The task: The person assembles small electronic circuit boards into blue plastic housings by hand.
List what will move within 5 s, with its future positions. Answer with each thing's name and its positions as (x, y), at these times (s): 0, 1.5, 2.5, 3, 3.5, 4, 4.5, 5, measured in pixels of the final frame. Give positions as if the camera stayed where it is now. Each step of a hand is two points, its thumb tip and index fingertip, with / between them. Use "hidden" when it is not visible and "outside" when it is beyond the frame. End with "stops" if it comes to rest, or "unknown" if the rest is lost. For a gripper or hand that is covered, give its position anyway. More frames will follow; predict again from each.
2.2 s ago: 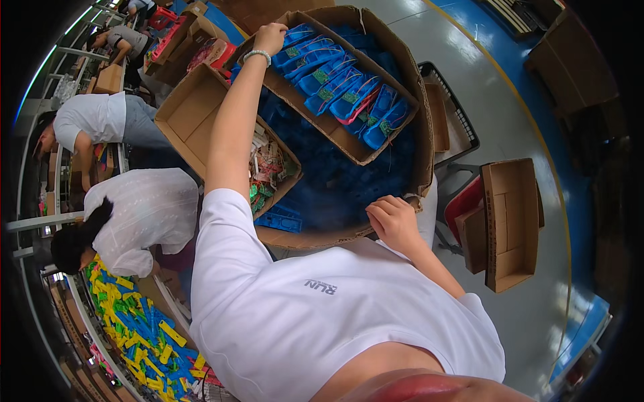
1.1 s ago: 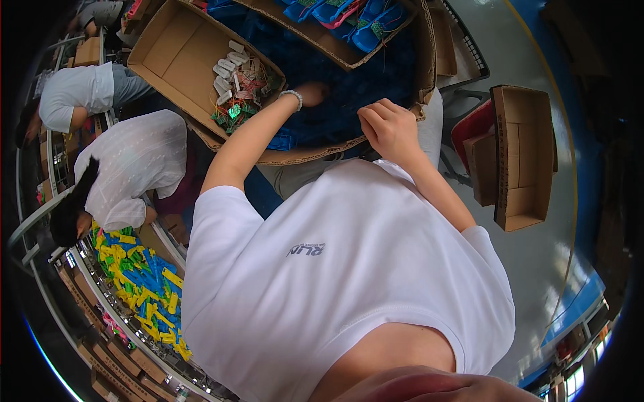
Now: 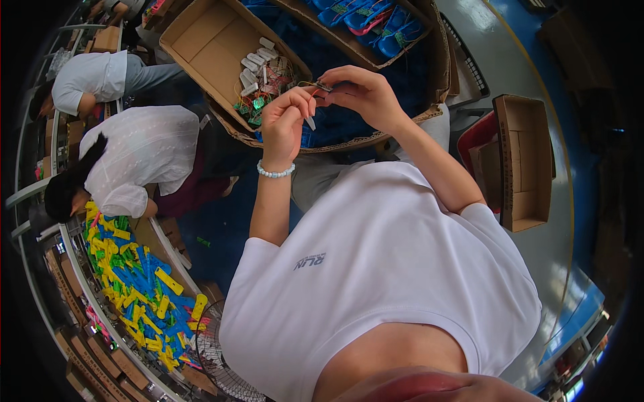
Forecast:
blue plastic housing: hidden hidden (333, 59) (332, 50) (322, 54) (329, 55) (319, 36) (291, 54)
green circuit board with wires and white module: (322, 87) (413, 89) (374, 97) (341, 73) (331, 83) (338, 80) (327, 72) (305, 69)
left hand: (301, 109)/(304, 116) (343, 105)/(352, 87) (338, 31)/(321, 20) (313, 55)/(307, 29) (315, 78)/(313, 53) (321, 75)/(315, 49) (307, 74)/(309, 38) (295, 62)/(271, 28)
right hand: (332, 97)/(324, 78) (428, 91)/(425, 84) (384, 90)/(383, 88) (351, 69)/(352, 63) (340, 77)/(346, 68) (350, 68)/(359, 59) (334, 115)/(337, 112) (367, 42)/(365, 32)

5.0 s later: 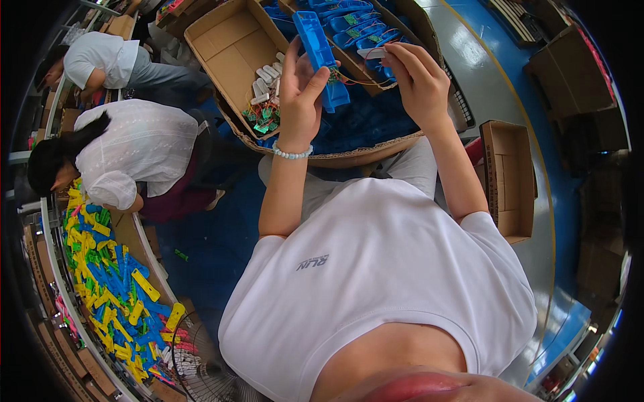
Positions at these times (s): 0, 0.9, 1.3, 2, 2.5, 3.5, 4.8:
blue plastic housing: (321, 60) (365, 95) (359, 98) (334, 82) (319, 79) (349, 49) hidden
green circuit board with wires and white module: (331, 75) (363, 123) (359, 132) (340, 110) (326, 101) (347, 58) hidden
left hand: (326, 66)/(306, 35) (354, 87)/(365, 65) (335, 95)/(354, 70) (329, 87)/(324, 79) (302, 77)/(316, 67) (347, 39)/(352, 44) (254, 140)/(252, 130)
right hand: (386, 60)/(387, 51) (380, 47)/(370, 27) (357, 44)/(352, 34) (332, 69)/(328, 55) (337, 112)/(333, 97) (386, 129)/(389, 120) (320, 132)/(331, 126)

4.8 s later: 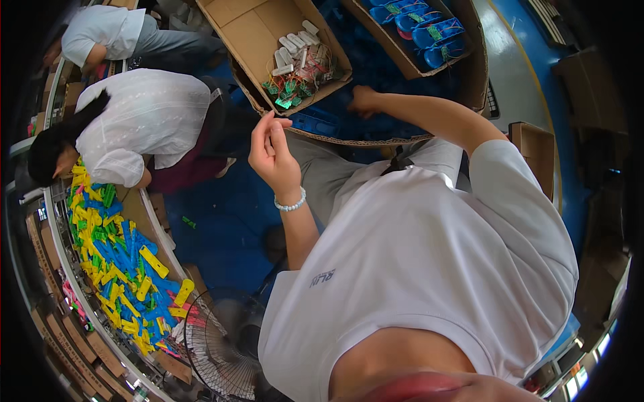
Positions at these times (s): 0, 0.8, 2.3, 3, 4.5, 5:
blue plastic housing: hidden (320, 118) (228, 44) (287, 6) outside (330, 19)
green circuit board with wires and white module: hidden hidden (276, 34) (302, 34) (337, 17) (344, 49)
left hand: (275, 123)/(273, 111) (333, 129)/(333, 104) (261, 38)/(248, 35) (269, 19)/(276, 2) (324, 10)/outside (317, 26)/outside
right hand: (343, 108)/(354, 101) (331, 69)/(319, 60) (287, 27)/(280, 24) (313, 24)/(313, 20) (369, 89)/(363, 73) (404, 44)/(409, 26)

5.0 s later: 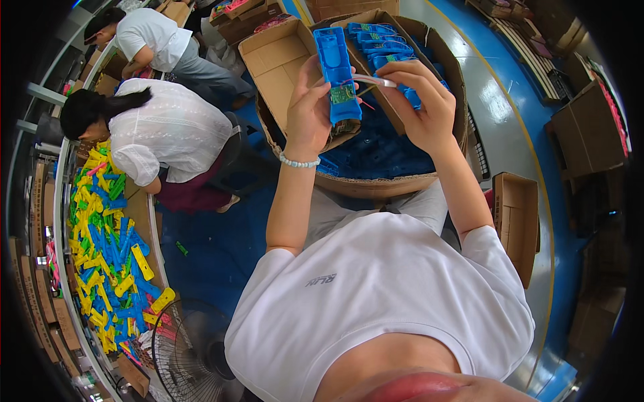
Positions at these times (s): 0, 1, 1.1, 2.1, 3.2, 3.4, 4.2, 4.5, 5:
blue plastic housing: (337, 74) (360, 120) (364, 122) (364, 103) (368, 131) (389, 118) (433, 106) stops
green circuit board with wires and white module: (342, 94) (362, 143) (365, 147) (360, 138) (369, 150) (387, 128) (437, 107) stops
left hand: (327, 78)/(325, 53) (345, 116)/(366, 101) (344, 117)/(366, 102) (351, 118)/(350, 109) (357, 126)/(373, 121) (355, 127)/(364, 119) (328, 146)/(330, 140) (328, 150)/(331, 144) (327, 152)/(329, 144)
right hand: (381, 91)/(382, 77) (372, 84)/(361, 74) (375, 85)/(364, 72) (380, 107)/(364, 91) (378, 155)/(375, 150) (394, 129)/(390, 128) (438, 73)/(424, 53) (425, 68)/(412, 53) (381, 148)/(379, 147)

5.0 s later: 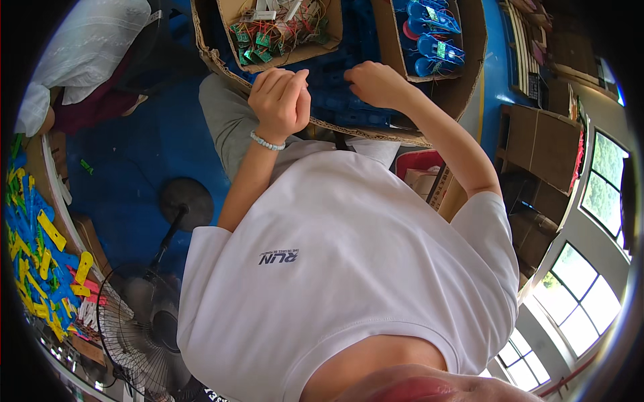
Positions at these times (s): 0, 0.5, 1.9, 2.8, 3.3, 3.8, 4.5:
blue plastic housing: hidden (356, 91) (188, 37) outside outside outside (459, 11)
green circuit board with wires and white module: hidden hidden outside (397, 25) (387, 34) (400, 41) (409, 23)
left hand: (298, 81)/(307, 71) (315, 83)/(318, 72) (224, 36)/(208, 29) (388, 20)/outside outside (392, 20)/outside (437, 13)/outside
right hand: (357, 83)/(354, 79) (367, 85)/(357, 82) outside (428, 28)/(418, 16) (416, 30)/(409, 20) (429, 38)/(439, 12) (385, 77)/(365, 62)

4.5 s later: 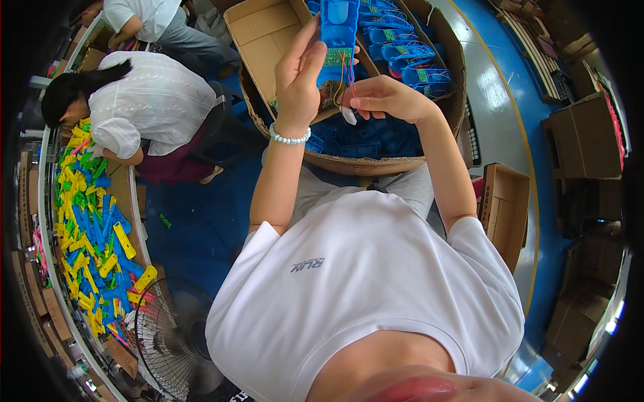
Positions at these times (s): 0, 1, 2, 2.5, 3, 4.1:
blue plastic housing: (338, 34) (331, 51) (358, 86) (358, 90) (350, 76) (325, 57)
green circuit board with wires and white module: (337, 57) (335, 73) (356, 114) (354, 119) (346, 104) (330, 74)
left hand: (323, 44)/(325, 15) (324, 58)/(318, 31) (342, 82)/(368, 70) (342, 86)/(367, 78) (335, 84)/(331, 66) (309, 54)/(336, 54)
right hand: (353, 98)/(343, 96) (419, 63)/(408, 40) (388, 51)/(379, 26) (365, 48)/(364, 41) (351, 62)/(347, 55) (347, 126)/(356, 112)

